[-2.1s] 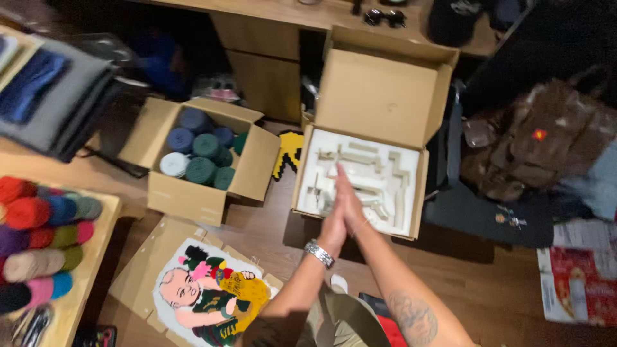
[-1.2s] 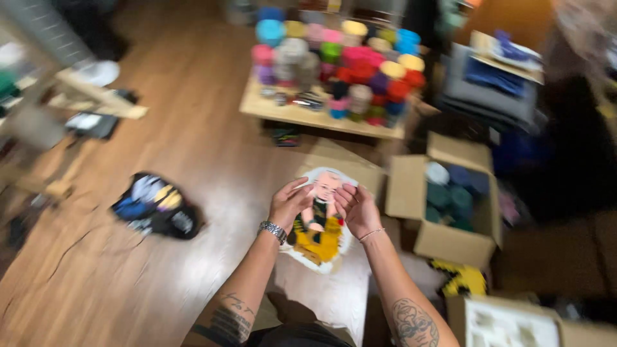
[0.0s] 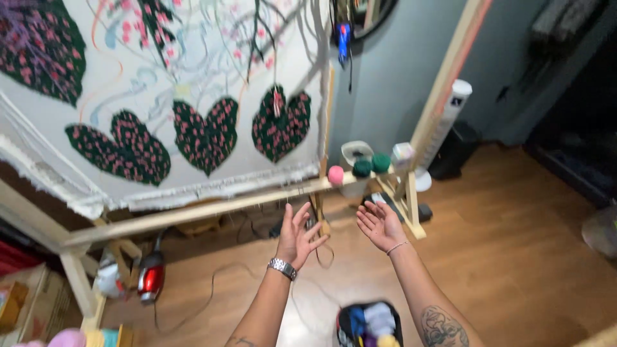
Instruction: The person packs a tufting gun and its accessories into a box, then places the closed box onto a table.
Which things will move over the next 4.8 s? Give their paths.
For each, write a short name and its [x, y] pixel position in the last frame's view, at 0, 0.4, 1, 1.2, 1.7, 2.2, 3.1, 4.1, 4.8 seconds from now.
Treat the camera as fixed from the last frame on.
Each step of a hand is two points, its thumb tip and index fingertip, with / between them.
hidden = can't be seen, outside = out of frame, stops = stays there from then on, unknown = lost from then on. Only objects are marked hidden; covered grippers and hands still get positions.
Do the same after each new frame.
silver and blue tufting gun with black cord: [343, 19] [343, 19] outside outside outside [307, 12] [429, 252] outside hidden
left hand: [288, 207]/[308, 204] [317, 145]/[323, 144] outside/[401, 13] outside outside [322, 48]/[332, 49] [407, 260]/[407, 268] outside outside
right hand: [379, 202]/[367, 203] [390, 110]/[380, 115] [376, 75]/[379, 84] [383, 70]/[387, 76] [403, 64]/[405, 69] [389, 122]/[403, 114] outside outside unknown

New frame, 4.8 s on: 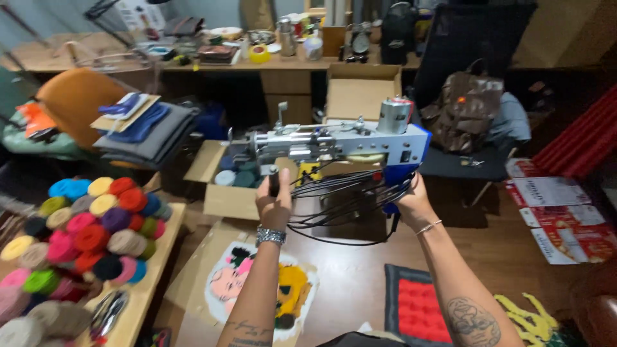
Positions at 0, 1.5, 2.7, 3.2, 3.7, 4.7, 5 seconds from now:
silver and blue tufting gun with black cord: [339, 145] [379, 36] [392, 96] [382, 105] [378, 103] stops
left hand: [286, 172]/[288, 183] [349, 83]/[349, 89] [369, 141]/[369, 148] [361, 152]/[361, 161] [359, 147]/[358, 156] [354, 142]/[354, 151] [358, 140]/[352, 145]
right hand: [383, 186]/[388, 170] [406, 60]/[418, 49] [413, 143]/[418, 139] [404, 143]/[411, 141] [399, 146]/[405, 144] [397, 146]/[406, 144] [397, 140]/[405, 141]

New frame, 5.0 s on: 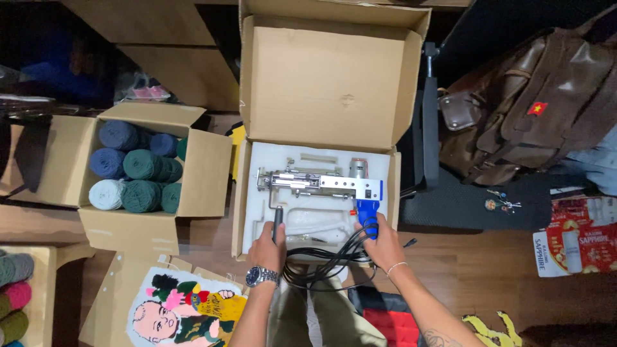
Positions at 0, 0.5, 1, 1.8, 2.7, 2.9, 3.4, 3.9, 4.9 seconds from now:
silver and blue tufting gun with black cord: [323, 184] [328, 182] [322, 185] [326, 186] [336, 187] stops
left hand: [281, 226]/[274, 225] [281, 218]/[269, 208] [302, 221]/[297, 212] [332, 213]/[332, 199] [337, 210]/[331, 196] [337, 210]/[332, 195] [332, 223]/[343, 213] [337, 233]/[333, 214] [294, 229]/[280, 223]
right hand: [358, 225]/[374, 215] [359, 224]/[374, 220] [360, 226]/[376, 220] [361, 223]/[378, 214] [373, 231]/[387, 225] [374, 233]/[388, 225] [378, 248]/[382, 234] [375, 242]/[392, 222] [402, 269]/[394, 256]

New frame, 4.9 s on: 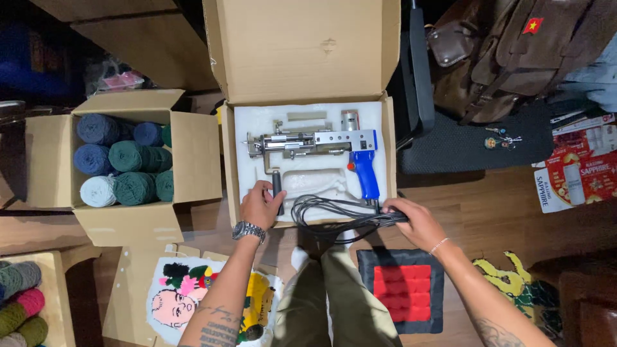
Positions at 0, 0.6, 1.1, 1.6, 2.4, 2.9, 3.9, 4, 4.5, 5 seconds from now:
left hand: [284, 194]/[270, 191] [314, 231]/[322, 221] [340, 158]/[333, 155] [309, 156]/[311, 150] [292, 206]/[298, 196] [299, 168]/[302, 160] [312, 179]/[317, 181] [319, 189]/[320, 190] [332, 129]/[336, 120] [367, 105]/[380, 96]
right hand: [398, 219]/[389, 207] [403, 217]/[398, 207] [395, 189]/[397, 180] [372, 231]/[380, 186] [381, 231]/[373, 211] [397, 205]/[389, 178] [316, 173]/[318, 151] [324, 185]/[322, 144] [358, 161]/[358, 161] [368, 171]/[414, 148]

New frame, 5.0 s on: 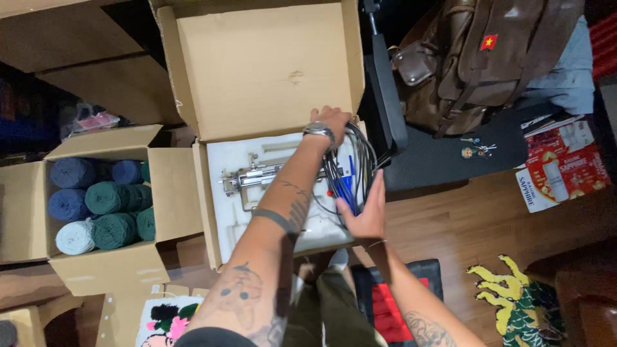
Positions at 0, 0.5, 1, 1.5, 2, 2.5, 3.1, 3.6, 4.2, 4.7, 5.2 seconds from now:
left hand: [337, 131]/[349, 122] [299, 144]/[289, 121] [220, 209]/[248, 228] outside/[141, 335] outside outside outside outside outside outside outside
right hand: [343, 198]/[384, 171] [327, 198]/[378, 171] [261, 190]/[278, 157] [140, 290]/[140, 268] outside outside outside outside outside outside outside

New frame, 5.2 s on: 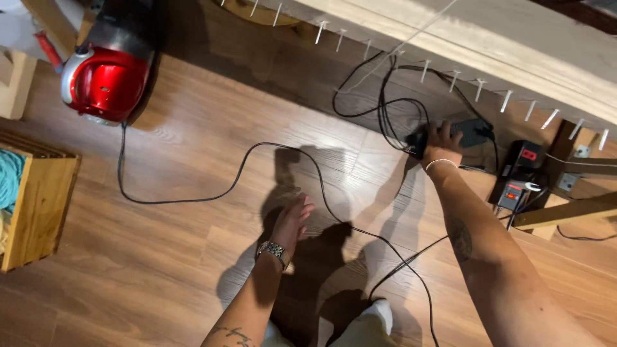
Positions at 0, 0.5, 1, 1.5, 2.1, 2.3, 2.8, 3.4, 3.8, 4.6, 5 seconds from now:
black power adapter with cable: [451, 136] [410, 228] outside hidden hidden hidden hidden hidden hidden hidden hidden
left hand: [300, 196]/[306, 198] [374, 235]/[364, 217] outside unknown
right hand: [410, 155]/[430, 122] [410, 223]/[420, 206] outside unknown

